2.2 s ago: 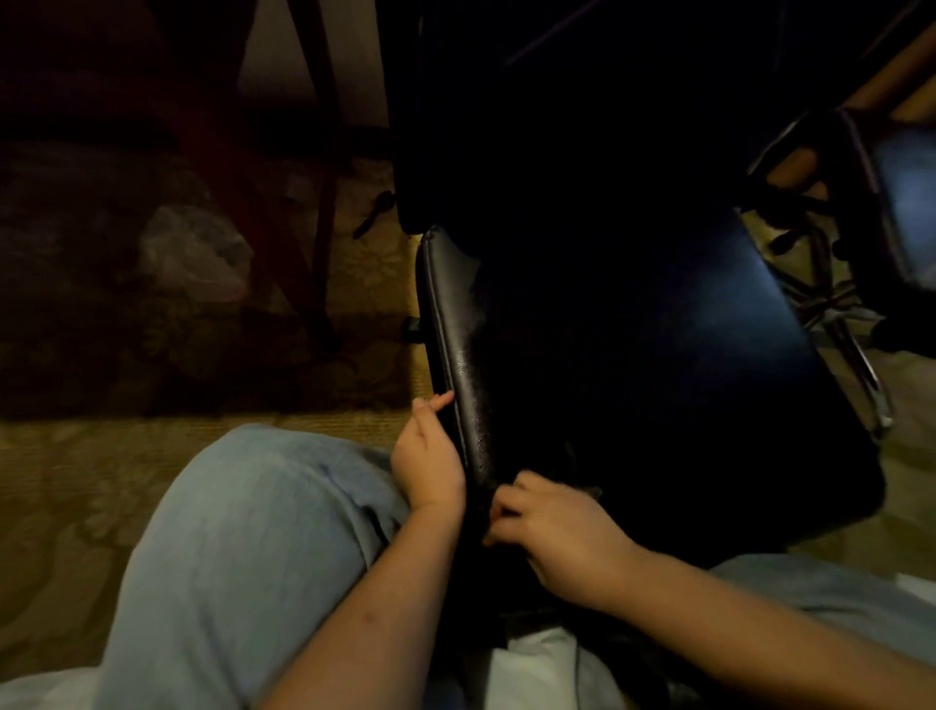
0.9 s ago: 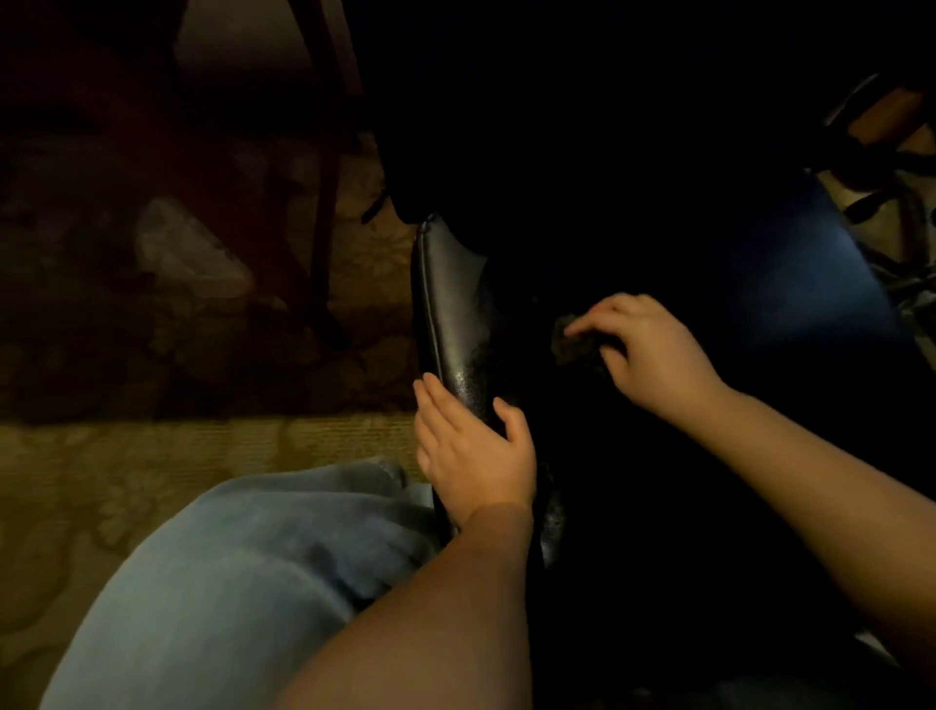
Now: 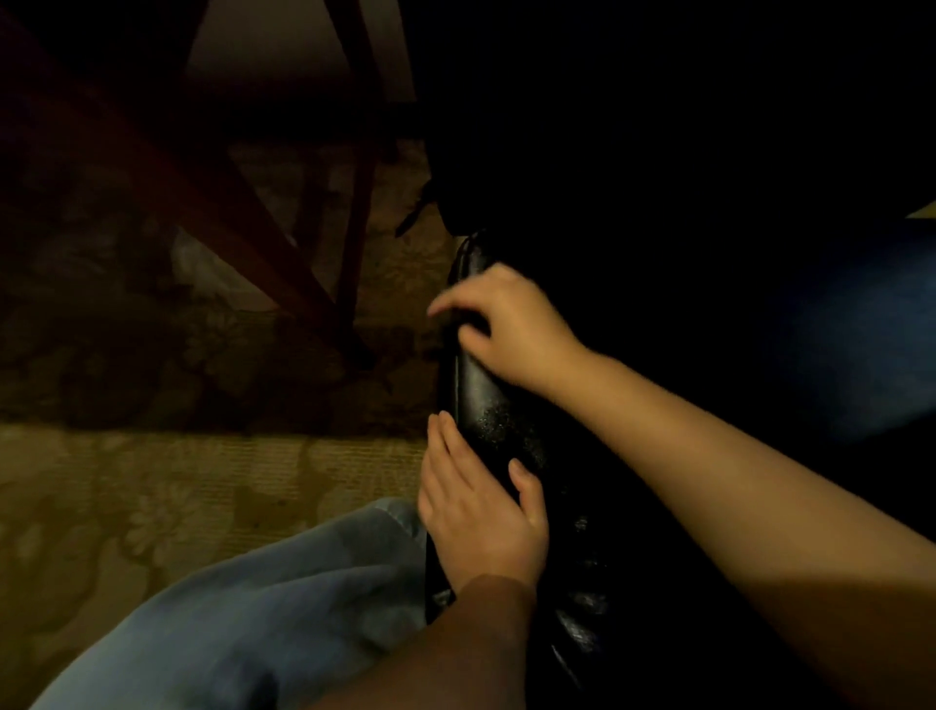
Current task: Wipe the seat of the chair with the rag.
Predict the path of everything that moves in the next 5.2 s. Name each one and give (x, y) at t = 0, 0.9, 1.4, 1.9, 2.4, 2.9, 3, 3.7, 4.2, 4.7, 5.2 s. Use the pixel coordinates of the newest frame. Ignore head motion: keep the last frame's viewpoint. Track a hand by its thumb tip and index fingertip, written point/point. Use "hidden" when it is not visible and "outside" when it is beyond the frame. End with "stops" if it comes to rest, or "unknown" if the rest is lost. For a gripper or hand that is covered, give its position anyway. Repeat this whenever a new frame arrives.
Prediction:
dark gray rag: (468, 318) (497, 365) (535, 214) (525, 219) (695, 215) (746, 250) (696, 285) (848, 525) (678, 574) outside hidden
black leather swivel chair with pink marks: (680, 271) (670, 268) (667, 275) (677, 269) (684, 271) (690, 272) (680, 275) (811, 329) outside hidden hidden
left hand: (508, 463)/(448, 421) (509, 460)/(450, 421) (508, 460)/(446, 417) (507, 459)/(445, 417) (506, 459)/(444, 419) (505, 455)/(443, 415) (505, 454)/(443, 414) (513, 337)/(488, 299) (570, 497)/(570, 413) outside/(648, 653) unknown
right hand: (466, 328)/(431, 312) (520, 380)/(495, 358) (530, 217)/(535, 192) (523, 222)/(513, 203) (687, 223)/(689, 201) (752, 269)/(744, 237) (704, 297)/(691, 266) (823, 564)/(855, 528) (684, 619)/(679, 559) outside unknown

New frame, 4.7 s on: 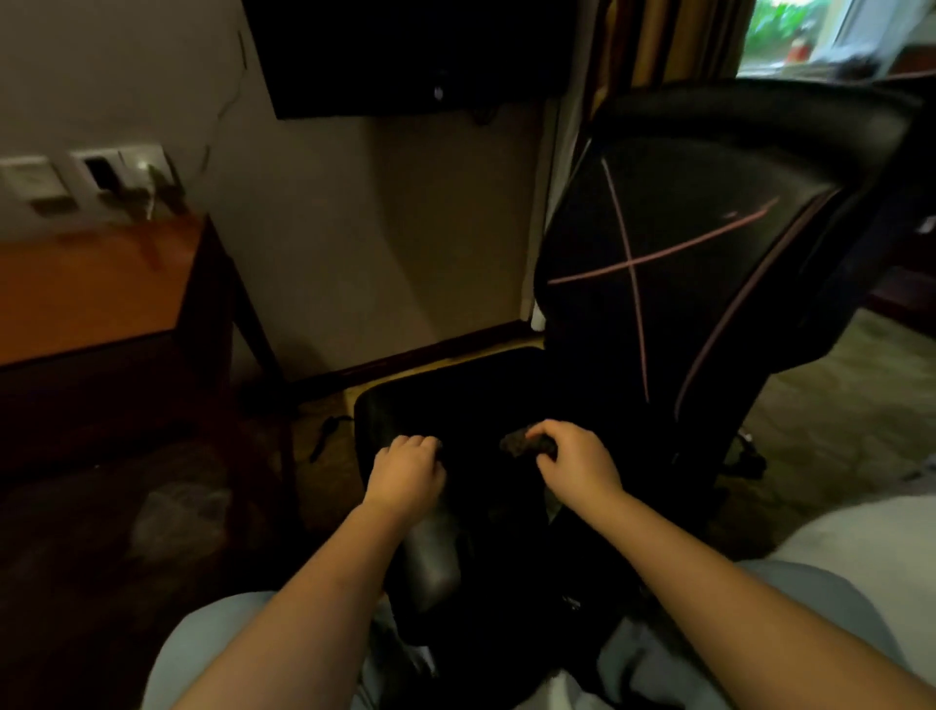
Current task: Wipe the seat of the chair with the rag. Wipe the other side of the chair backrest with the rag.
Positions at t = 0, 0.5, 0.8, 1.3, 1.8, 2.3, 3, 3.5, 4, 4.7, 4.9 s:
dark gray rag: (529, 445) (576, 365) (594, 329) (664, 322) (769, 268) (576, 251) (679, 233) (767, 197) (790, 199) (784, 180) (790, 178)
black leather swivel chair with pink marks: (592, 395) (660, 459) (660, 459) (660, 459) (660, 459) (677, 385) (690, 368) stops
left hand: (439, 458)/(440, 438) (522, 385)/(527, 337) (567, 344)/(568, 291) (613, 270)/(627, 264) (732, 212)/(748, 187) (622, 170)/(610, 182) (696, 202)/(677, 208) (786, 175)/(805, 146) (805, 182)/(838, 151) (780, 166)/(800, 152) (796, 169)/(817, 156)
right hand: (540, 449)/(525, 431) (595, 368)/(574, 337) (608, 321)/(587, 288) (706, 278)/(709, 249) (891, 117)/(894, 76) (828, 108)/(830, 89) (806, 116)/(808, 119) (815, 103)/(812, 113) stops

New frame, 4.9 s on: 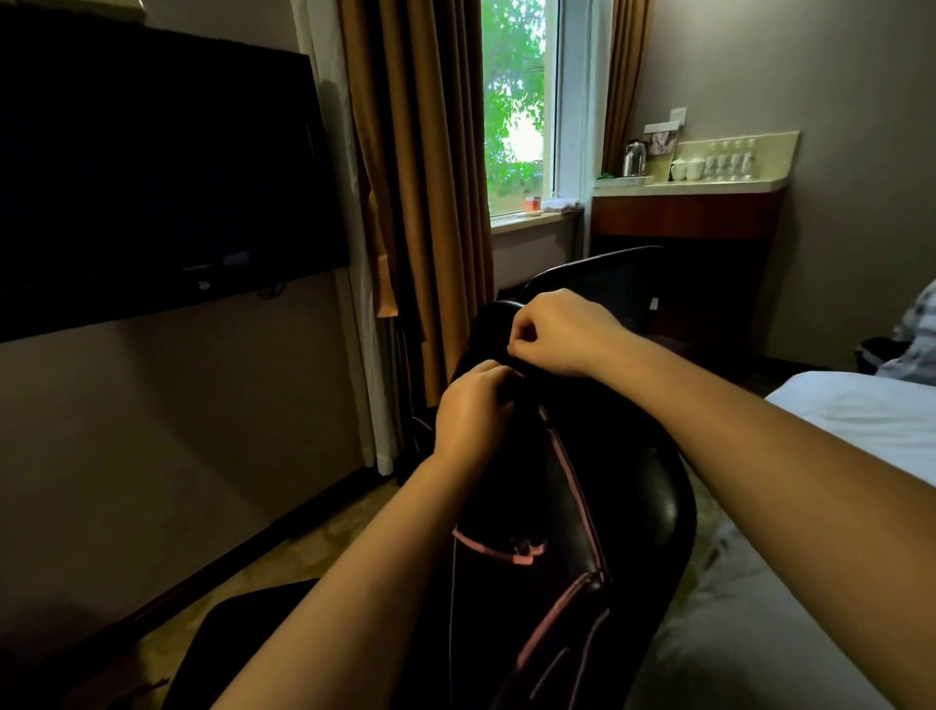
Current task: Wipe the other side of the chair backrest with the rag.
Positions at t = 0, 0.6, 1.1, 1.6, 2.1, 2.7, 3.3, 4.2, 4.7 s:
dark gray rag: (512, 398) (521, 433) (532, 443) (531, 448) (549, 465) (565, 462) (545, 504) (527, 539) (547, 522)
black leather swivel chair with pink marks: (490, 586) (490, 597) (491, 598) (491, 598) (493, 609) (491, 608) (491, 608) (488, 623) (484, 624)
left hand: (513, 391)/(525, 376) (523, 428)/(541, 405) (531, 429)/(545, 409) (524, 439)/(542, 416) (544, 464)/(561, 445) (568, 454)/(596, 420) (556, 552)/(582, 531) (578, 593)/(598, 557) (539, 526)/(563, 487)

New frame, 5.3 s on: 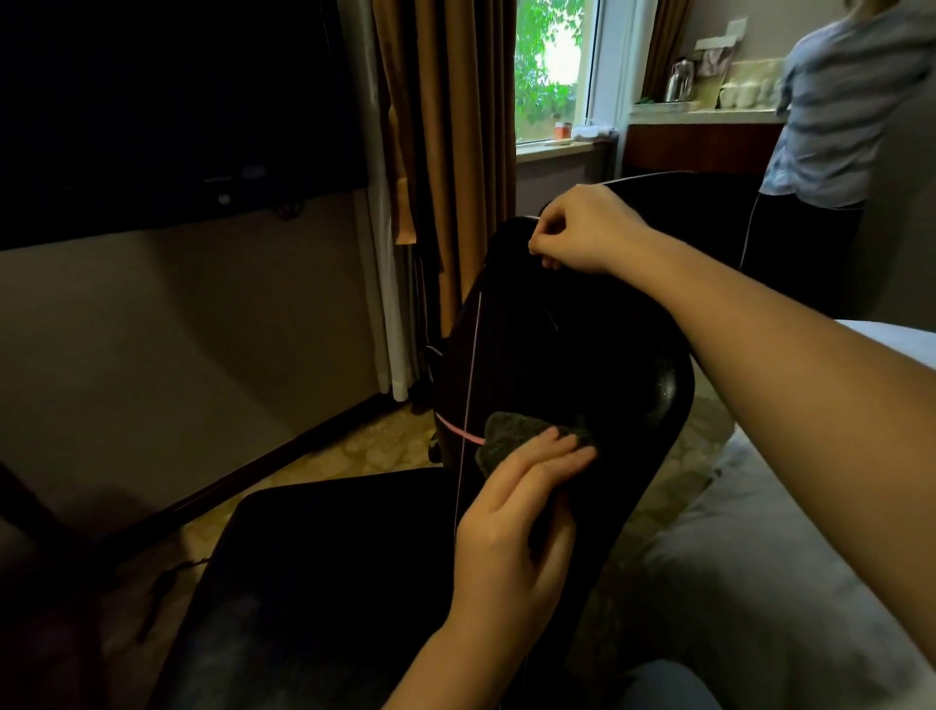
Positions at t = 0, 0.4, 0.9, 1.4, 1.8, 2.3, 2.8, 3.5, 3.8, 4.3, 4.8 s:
dark gray rag: (524, 442) (521, 439) (509, 487) (584, 483) (545, 518) (575, 473) (497, 547) (539, 534) (497, 564) (547, 524) (489, 579)
black leather swivel chair with pink marks: (490, 493) (489, 496) (488, 508) (491, 533) (491, 548) (483, 540) (478, 552) (481, 553) (478, 557) stops
left hand: (559, 493)/(585, 439) (576, 475)/(597, 421) (540, 528)/(552, 480) (584, 486)/(602, 448) (547, 540)/(557, 496) (578, 466)/(595, 428) (497, 564)/(509, 530) (535, 539)/(554, 501) (500, 565)/(516, 536) (539, 524)/(553, 489) (486, 581)/(499, 554)
right hand: (530, 237)/(531, 252) (532, 237)/(534, 252) (528, 247)/(526, 255) (520, 296)/(519, 296) (529, 288)/(532, 292) stops

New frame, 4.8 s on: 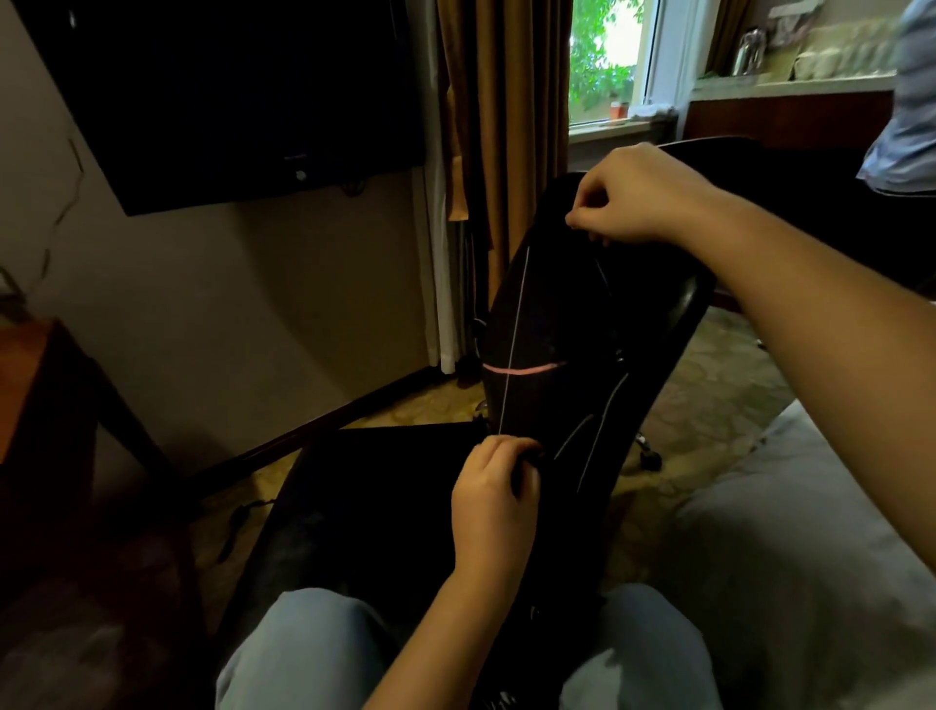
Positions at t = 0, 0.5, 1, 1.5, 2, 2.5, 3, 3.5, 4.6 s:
dark gray rag: (526, 460) (578, 405) (547, 421) (567, 397) (544, 419) (542, 426) (551, 403) (522, 453) (517, 433)
left hand: (524, 462)/(536, 440) (576, 409)/(589, 380) (552, 434)/(558, 405) (565, 408)/(573, 378) (545, 427)/(559, 403) (541, 445)/(546, 417) (556, 407)/(565, 380) (531, 466)/(541, 448) (526, 445)/(530, 423)
right hand: (565, 209)/(573, 218) (571, 205)/(572, 216) (571, 205)/(573, 222) (573, 205)/(575, 221) (564, 214)/(564, 221) (562, 233)/(567, 241) (564, 227)/(568, 235) (566, 223)/(569, 232) (567, 216)/(572, 233)

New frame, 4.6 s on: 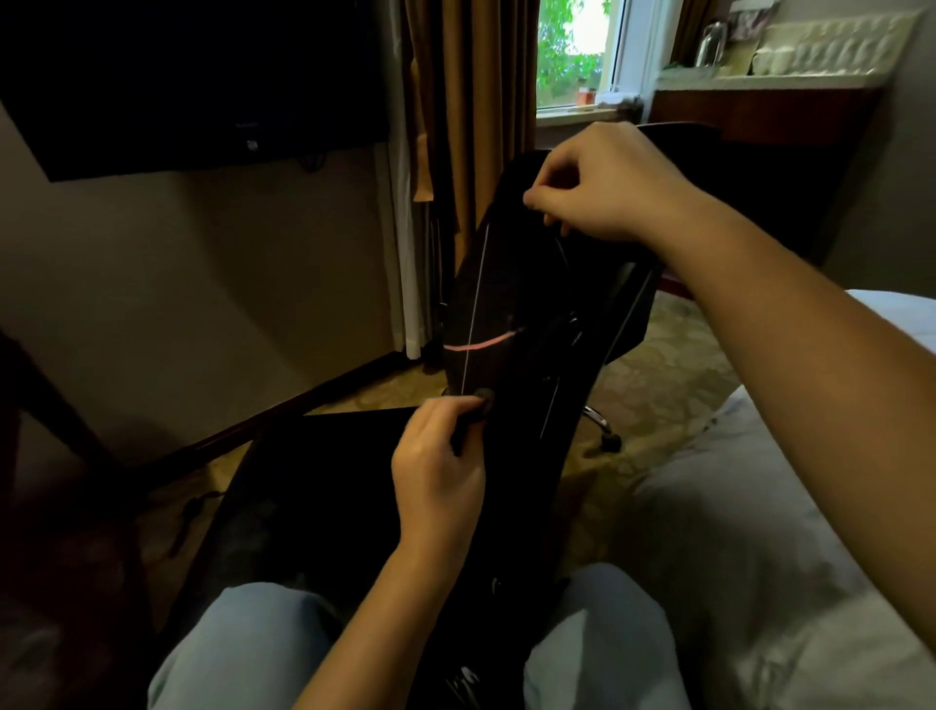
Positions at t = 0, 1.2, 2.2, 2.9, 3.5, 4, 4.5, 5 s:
dark gray rag: (472, 411) (506, 373) (549, 330) (488, 412) (484, 425) (540, 333) (472, 451) (522, 373)
left hand: (482, 424)/(486, 401) (519, 383)/(526, 357) (549, 340)/(558, 308) (500, 424)/(507, 402) (497, 438)/(502, 413) (553, 344)/(555, 314) (481, 462)/(485, 445) (527, 385)/(534, 350)

